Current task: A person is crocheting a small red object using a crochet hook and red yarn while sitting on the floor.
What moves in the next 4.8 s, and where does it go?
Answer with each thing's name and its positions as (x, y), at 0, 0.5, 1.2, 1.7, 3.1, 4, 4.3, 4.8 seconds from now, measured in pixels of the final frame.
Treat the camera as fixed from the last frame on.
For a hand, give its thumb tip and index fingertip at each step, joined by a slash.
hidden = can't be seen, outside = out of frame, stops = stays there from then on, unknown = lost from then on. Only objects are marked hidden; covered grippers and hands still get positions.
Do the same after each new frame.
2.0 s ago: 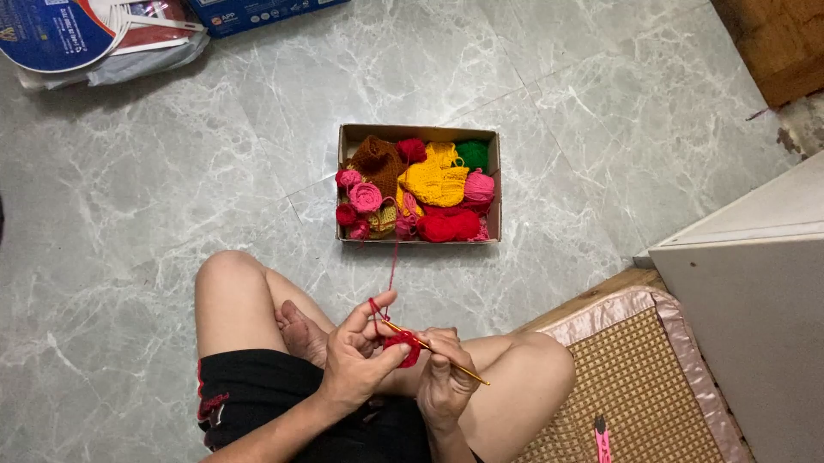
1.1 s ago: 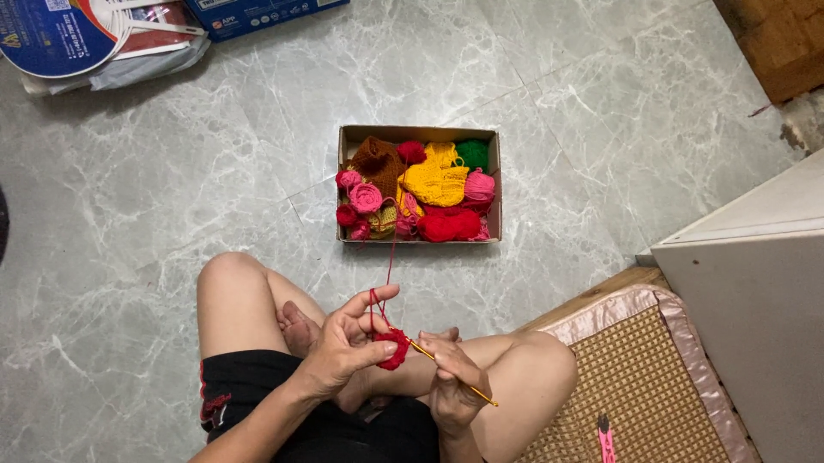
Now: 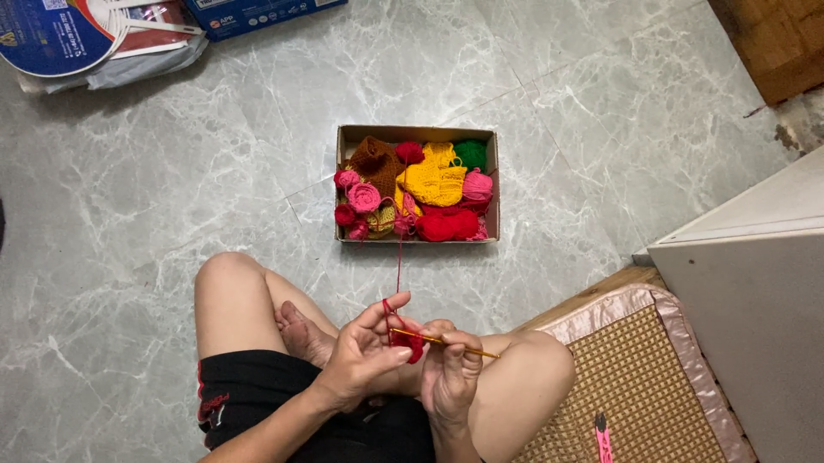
gold crochet hook: (444, 342) (429, 359) (456, 358) (455, 345) (464, 349) (461, 377) (453, 381) (418, 358)
small red crochet piece: (408, 346) (408, 350) (388, 346) (379, 342) (401, 352) (397, 350) (394, 348) (402, 356)
left hand: (406, 356)/(409, 296) (414, 358)/(404, 298) (389, 346)/(403, 318) (383, 343)/(386, 280) (394, 357)/(401, 297) (401, 356)/(392, 315) (398, 351)/(391, 309) (404, 359)/(390, 288)
right hand: (454, 351)/(445, 339) (419, 359)/(421, 353) (458, 366)/(453, 354) (468, 348)/(453, 342) (479, 351)/(462, 343) (465, 384)/(451, 365) (457, 393)/(445, 370) (417, 375)/(413, 361)

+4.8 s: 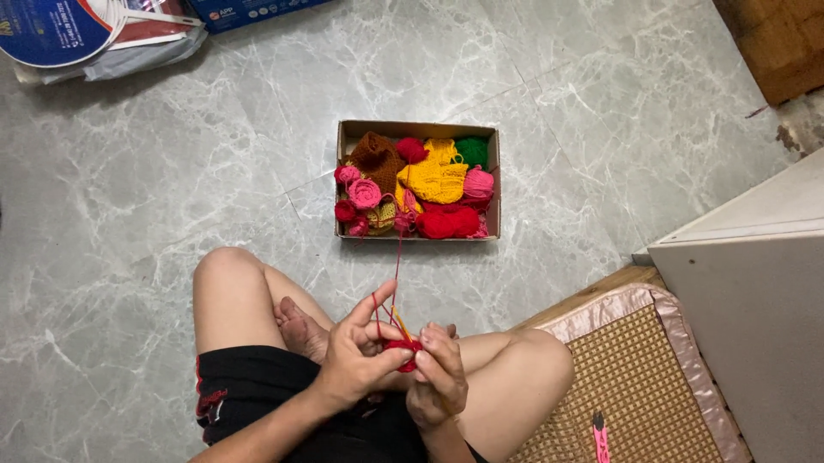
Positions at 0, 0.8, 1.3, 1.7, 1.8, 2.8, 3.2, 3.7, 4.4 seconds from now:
gold crochet hook: (420, 356) (457, 353) (436, 357) (433, 354) (445, 359) (425, 355) (448, 362) (437, 344) (456, 332)
small red crochet piece: (403, 354) (394, 346) (405, 349) (404, 356) (398, 352) (400, 354) (371, 345) (397, 353) (442, 355)
left hand: (405, 357)/(391, 285) (396, 352)/(402, 300) (405, 352)/(395, 283) (400, 357)/(389, 278) (396, 354)/(386, 273) (396, 354)/(380, 279) (364, 347)/(389, 288) (396, 356)/(411, 301) (347, 364)/(329, 381)
right hand: (418, 373)/(414, 359) (467, 359)/(453, 349) (426, 357)/(425, 346) (431, 366)/(425, 351) (444, 370)/(438, 355) (412, 358)/(412, 349) (453, 369)/(445, 356) (448, 349)/(437, 338) (476, 328)/(461, 327)

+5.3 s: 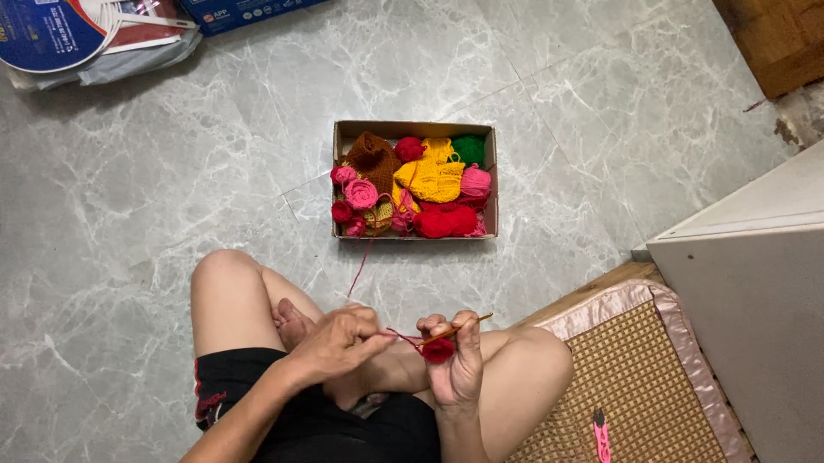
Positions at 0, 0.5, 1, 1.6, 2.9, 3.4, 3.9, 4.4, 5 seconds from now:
gold crochet hook: (455, 331) (452, 328) (443, 349) (468, 345) (472, 350) (467, 370) (439, 391) (434, 390) (423, 365)
small red crochet piece: (438, 349) (414, 343) (414, 352) (404, 347) (404, 350) (397, 348) (392, 338) (397, 337) (391, 349)
left hand: (389, 340)/(353, 353) (419, 353)/(398, 275) (414, 362)/(404, 300) (401, 356)/(407, 314) (401, 357)/(416, 328) (399, 354)/(413, 321) (399, 342)/(396, 308) (403, 338)/(397, 307) (392, 353)/(399, 301)
right hand: (468, 326)/(457, 325) (462, 331)/(453, 324) (440, 361)/(439, 345) (485, 347)/(470, 338) (480, 351)/(469, 343) (466, 371)/(457, 363) (427, 392)/(430, 378) (423, 392)/(430, 373) (417, 373)/(416, 365)

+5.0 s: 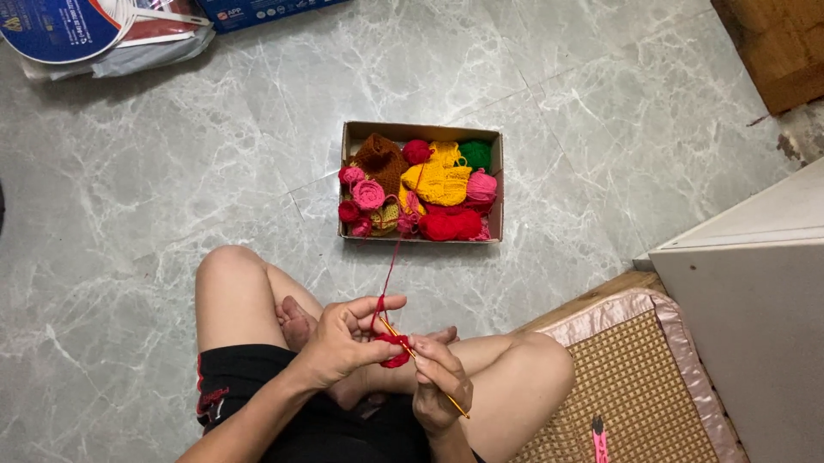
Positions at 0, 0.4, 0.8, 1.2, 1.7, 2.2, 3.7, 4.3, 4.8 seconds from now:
gold crochet hook: (426, 367) (444, 385) (458, 361) (444, 360) (430, 352) (459, 362) (451, 342) (448, 341) (442, 346)
small red crochet piece: (394, 350) (388, 343) (388, 338) (408, 351) (407, 350) (391, 341) (381, 331) (404, 344) (409, 349)
left hand: (394, 354)/(403, 301) (387, 345)/(398, 317) (386, 343)/(384, 329) (412, 356)/(402, 291) (409, 351)/(388, 277) (390, 344)/(385, 265) (386, 338)/(399, 297) (407, 356)/(404, 300) (412, 361)/(416, 301)
right hand: (419, 374)/(419, 366) (438, 390)/(437, 376) (469, 366)/(460, 356) (441, 366)/(439, 354) (420, 360)/(421, 346) (459, 366)/(456, 357) (462, 344)/(450, 338) (456, 347)/(446, 336) (445, 362)/(440, 348)

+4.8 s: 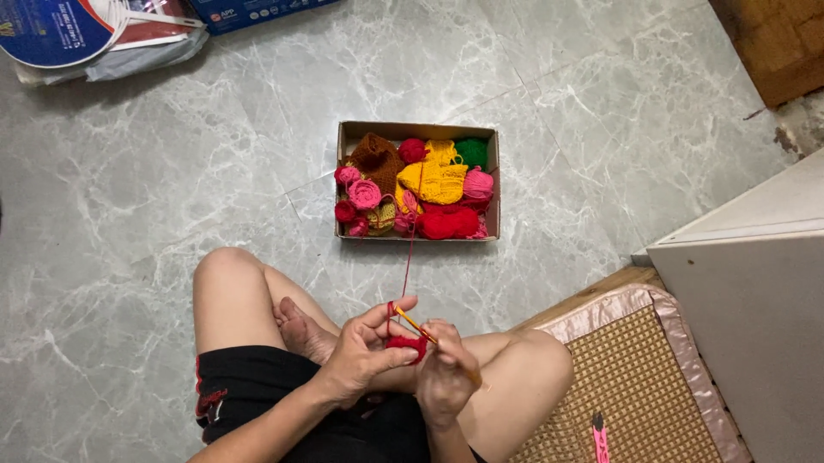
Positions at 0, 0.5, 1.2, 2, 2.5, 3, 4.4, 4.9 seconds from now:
gold crochet hook: (439, 345) (459, 340) (469, 353) (469, 375) (460, 375) (467, 365) (436, 379) (456, 364)
small red crochet piece: (407, 349) (400, 342) (400, 347) (400, 348) (403, 343) (398, 347) (388, 341) (383, 336)
left hand: (410, 360)/(413, 301) (400, 351)/(409, 324) (398, 355)/(410, 327) (400, 353)/(406, 326) (406, 349)/(403, 318) (397, 353)/(407, 327) (392, 348)/(395, 292) (380, 341)/(378, 325)
right hand: (442, 360)/(438, 346) (478, 342)/(461, 337) (480, 354)/(468, 349) (466, 381)/(461, 370) (461, 385)/(435, 355) (472, 371)/(463, 359) (425, 377)/(431, 365) (464, 368)/(454, 351)

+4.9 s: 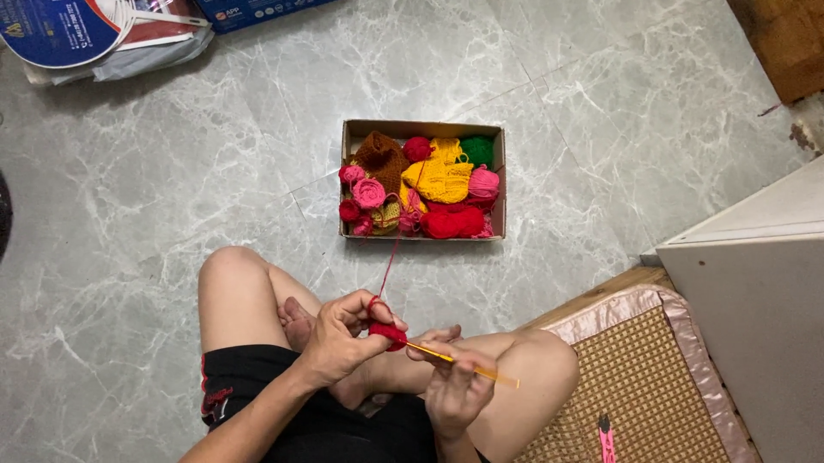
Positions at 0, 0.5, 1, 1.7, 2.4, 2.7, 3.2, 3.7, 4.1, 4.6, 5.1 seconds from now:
gold crochet hook: (461, 364) (462, 342) (455, 348) (434, 357) (439, 343) (453, 340) (462, 341) (458, 342) (449, 342) (450, 343) (466, 351)
small red crochet piece: (388, 336) (396, 336) (401, 336) (403, 321) (408, 350) stops
left hand: (385, 341)/(383, 325) (398, 341)/(397, 292) (405, 340)/(406, 326) (397, 323)/(385, 317) (410, 358)/(414, 314) (404, 361)/(412, 302) (401, 358)/(409, 301) (403, 355)/(409, 298) (409, 359)/(403, 292) (411, 359)/(379, 271) (407, 361)/(399, 289)
right hand: (470, 368)/(459, 351) (474, 347)/(463, 335) (464, 355)/(455, 340) (430, 365)/(428, 350) (449, 343)/(437, 343) (463, 342)/(450, 338) (471, 343)/(458, 339) (470, 347)/(454, 340) (465, 346)/(449, 338) (468, 344)/(453, 343) (474, 357)/(459, 348)

